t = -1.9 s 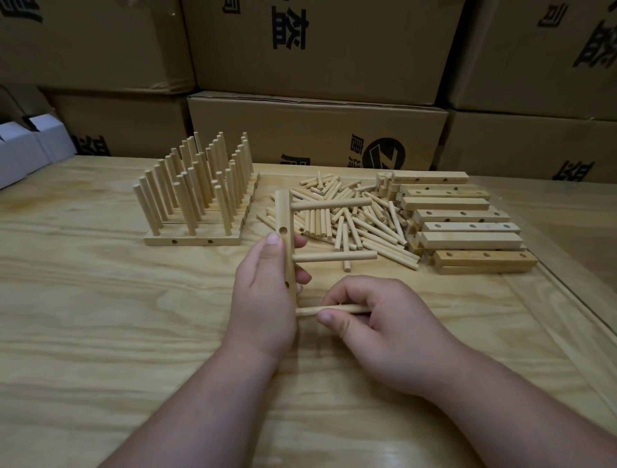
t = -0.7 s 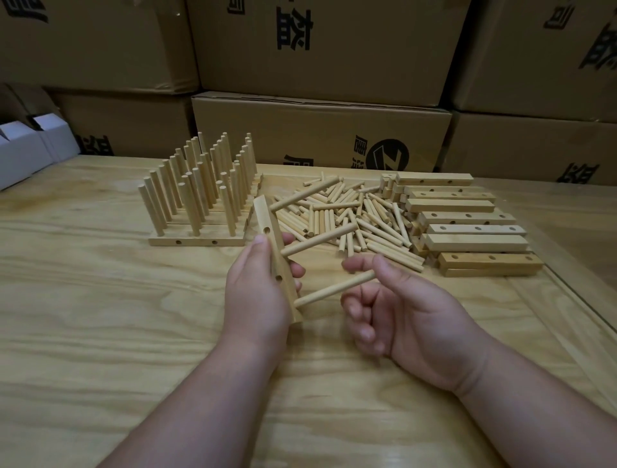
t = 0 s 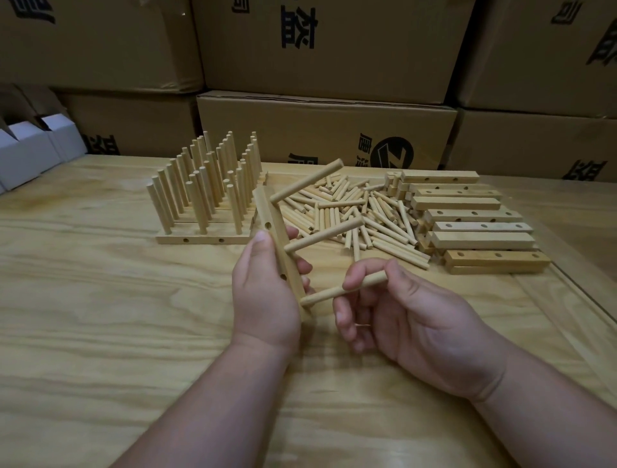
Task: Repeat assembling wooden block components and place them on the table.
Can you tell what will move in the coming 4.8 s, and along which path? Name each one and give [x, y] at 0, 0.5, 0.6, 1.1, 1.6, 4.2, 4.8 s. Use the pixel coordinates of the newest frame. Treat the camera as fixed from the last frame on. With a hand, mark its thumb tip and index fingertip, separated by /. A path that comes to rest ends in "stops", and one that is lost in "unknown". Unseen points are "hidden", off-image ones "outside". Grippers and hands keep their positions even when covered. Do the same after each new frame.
wooden bar with pegs: [281, 253] [272, 249] [271, 250] [276, 248] [301, 246] [202, 247] [202, 247]
wooden dowel: [344, 289] [340, 291] [339, 292] [341, 293] [365, 232] [233, 216] [233, 216]
left hand: [255, 230]/[297, 233] [246, 235]/[290, 236] [245, 236]/[289, 236] [252, 234]/[292, 238] [275, 230]/[297, 226] [329, 249]/[343, 279] [328, 250]/[350, 278]
right hand: [383, 262]/[345, 285] [380, 263]/[340, 291] [379, 264]/[339, 290] [380, 265]/[338, 291] [347, 278]/[348, 273] [352, 303]/[350, 308] [461, 275]/[453, 252]

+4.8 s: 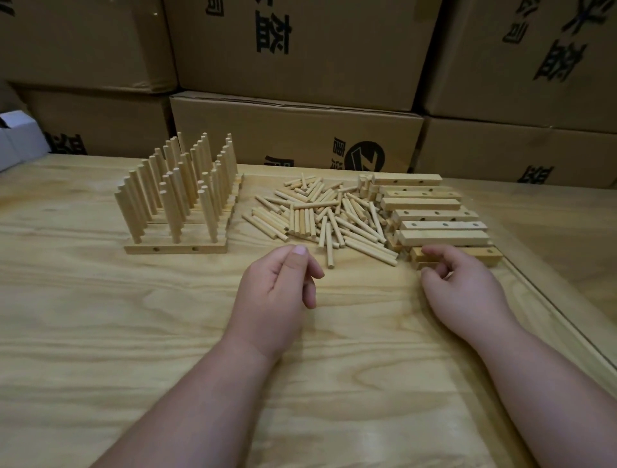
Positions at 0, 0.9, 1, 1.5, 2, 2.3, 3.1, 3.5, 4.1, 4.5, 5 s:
darker drilled wooden bar: [456, 254] [442, 259] [442, 259] [434, 265] [392, 290] [366, 293] [299, 240] [313, 256] [307, 292] [315, 304] [324, 316]
wooden dowel: [372, 248] [372, 248] [372, 248] [372, 248] [372, 248] [372, 248] [372, 248] [372, 248] [374, 271] [379, 278] [380, 278]
left hand: [300, 248]/[321, 274] [297, 247]/[320, 275] [298, 247]/[321, 275] [297, 247]/[320, 276] [341, 281]/[345, 265] [341, 286]/[347, 273] [273, 226]/[286, 227] [295, 231]/[306, 241] [296, 238]/[321, 258] [306, 238]/[338, 259] [317, 253]/[334, 260]
right hand: [425, 270]/[418, 249] [412, 273]/[407, 252] [411, 274]/[406, 254] [411, 279]/[396, 274] [380, 285]/[363, 275] [389, 300]/[372, 284] [369, 283]/[359, 265] [374, 287]/[374, 256] [374, 284]/[380, 266] [381, 280]/[380, 279] [382, 280]/[379, 277]

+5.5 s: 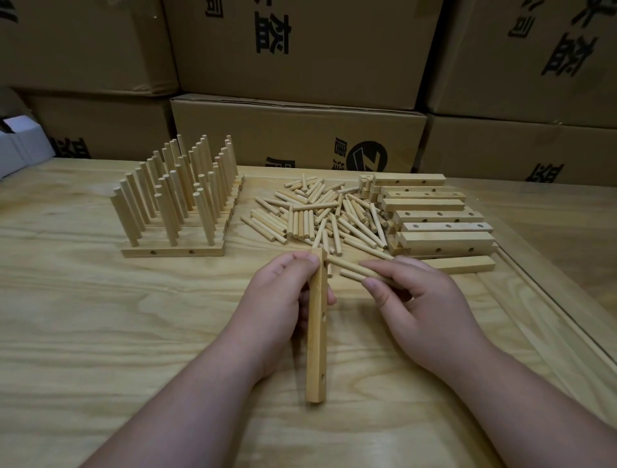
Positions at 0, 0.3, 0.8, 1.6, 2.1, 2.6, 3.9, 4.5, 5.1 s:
darker drilled wooden bar: [317, 324] [314, 324] [311, 321] [308, 277] [296, 276] [302, 282] [287, 274] [285, 273] [278, 270]
wooden dowel: [361, 270] [361, 273] [367, 273] [317, 211] [331, 219] [351, 237] [310, 211] [306, 208] [305, 211]
wooden dowel: [364, 281] [364, 281] [364, 281] [370, 282] [347, 271] [341, 280] [313, 253] stops
wooden dowel: [327, 251] [327, 251] [327, 251] [327, 251] [327, 251] [327, 251] [327, 251] [331, 274] [324, 281]
left hand: [314, 253]/[329, 265] [317, 249]/[328, 262] [330, 253]/[336, 260] [301, 254]/[306, 240] [296, 249]/[309, 249] [309, 255]/[312, 244] [282, 246]/[304, 252] [279, 244]/[299, 250] [274, 241]/[292, 249]
right hand: [367, 282]/[357, 263] [367, 285]/[356, 264] [369, 280]/[365, 273] [378, 283]/[378, 267] [367, 285]/[359, 277] [363, 288]/[356, 277] [359, 288]/[352, 245] [330, 305]/[325, 275] [347, 296]/[337, 293]

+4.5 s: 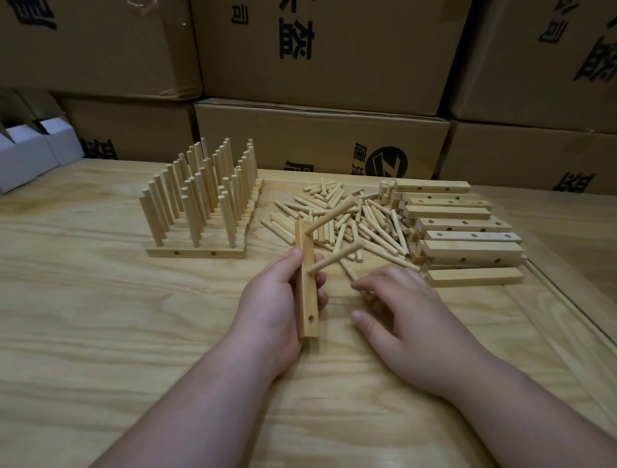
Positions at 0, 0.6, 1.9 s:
wooden dowel: [356, 282] [346, 288] [341, 308]
left hand: [302, 249]/[322, 255] [297, 246]/[315, 255] [289, 243]/[299, 240]
right hand: [354, 313]/[348, 282] [369, 304]/[359, 300] [363, 299]/[354, 264]

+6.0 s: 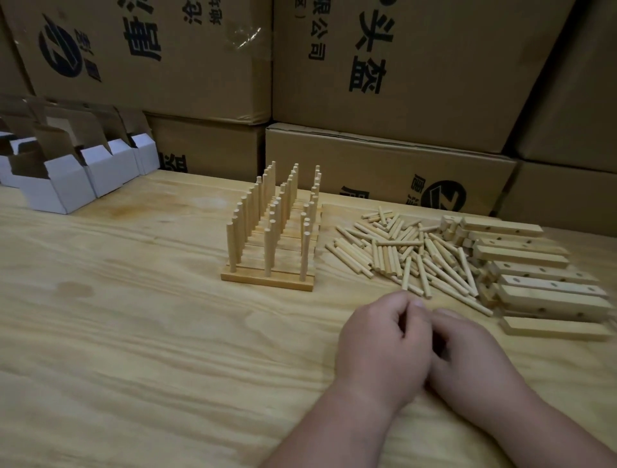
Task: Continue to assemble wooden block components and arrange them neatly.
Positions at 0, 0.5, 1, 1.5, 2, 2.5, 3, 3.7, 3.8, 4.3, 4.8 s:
pale drilled wooden bar: [555, 328] [592, 330] [557, 325] [493, 309] [423, 290] [410, 302] [426, 304] [432, 312] [434, 311] [448, 313] [448, 315]
wooden dowel: hidden hidden hidden hidden hidden hidden [445, 295] [453, 313] [454, 314] [443, 282] [471, 303]
wooden dowel: hidden hidden hidden hidden hidden hidden [487, 291] [502, 307] stops
left hand: [425, 302]/[426, 329] [436, 317]/[436, 331] [449, 333]/[427, 342] [398, 284]/[406, 282] [381, 267]/[376, 268] [366, 271]/[386, 266] [381, 268]/[409, 269] [392, 269]/[416, 274] [392, 269]/[418, 275] [412, 272]/[422, 261] [430, 279]/[429, 264]
right hand: [413, 344]/[423, 358] [512, 332]/[510, 316] [496, 343]/[480, 322] [452, 320]/[452, 309] [440, 310]/[436, 282] [444, 318]/[446, 287] [445, 319]/[457, 318] [456, 321]/[449, 301] [459, 319]/[452, 304] [448, 300]/[449, 289] [449, 304]/[455, 292]

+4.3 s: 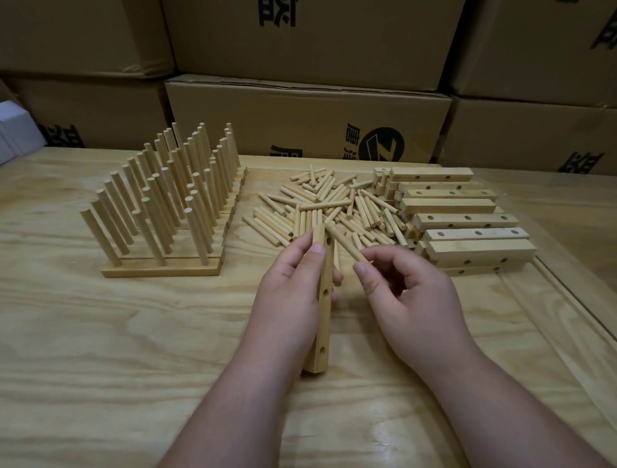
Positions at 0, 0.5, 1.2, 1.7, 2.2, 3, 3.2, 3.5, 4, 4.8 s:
pale drilled wooden bar: [321, 297] [321, 300] [322, 302] [323, 301] [325, 296] [304, 280] [304, 280] [307, 281] [303, 282] [312, 286]
wooden dowel: [351, 249] [379, 269] [389, 263] [388, 256] [391, 252] [341, 212] [344, 212] [355, 223] [348, 222] [367, 231]
wooden dowel: [369, 287] [369, 287] [369, 287] [369, 287] [369, 287] [349, 257] [355, 270] [359, 275] [355, 280] [361, 282]
left hand: [315, 241]/[324, 227] [335, 248]/[333, 230] [328, 252]/[334, 228] [331, 251]/[334, 235] [322, 252]/[334, 229] [288, 245]/[300, 230] [289, 243]/[300, 230] [296, 244]/[306, 230] [288, 244]/[300, 230] [306, 246]/[313, 233]
right hand: [357, 268]/[357, 256] [358, 273]/[360, 259] [369, 262]/[372, 248] [384, 250]/[376, 257] [385, 245]/[380, 245] [356, 268]/[352, 265] [351, 275]/[350, 266] [357, 277]/[353, 274] [346, 290]/[344, 286] [350, 267]/[348, 296]

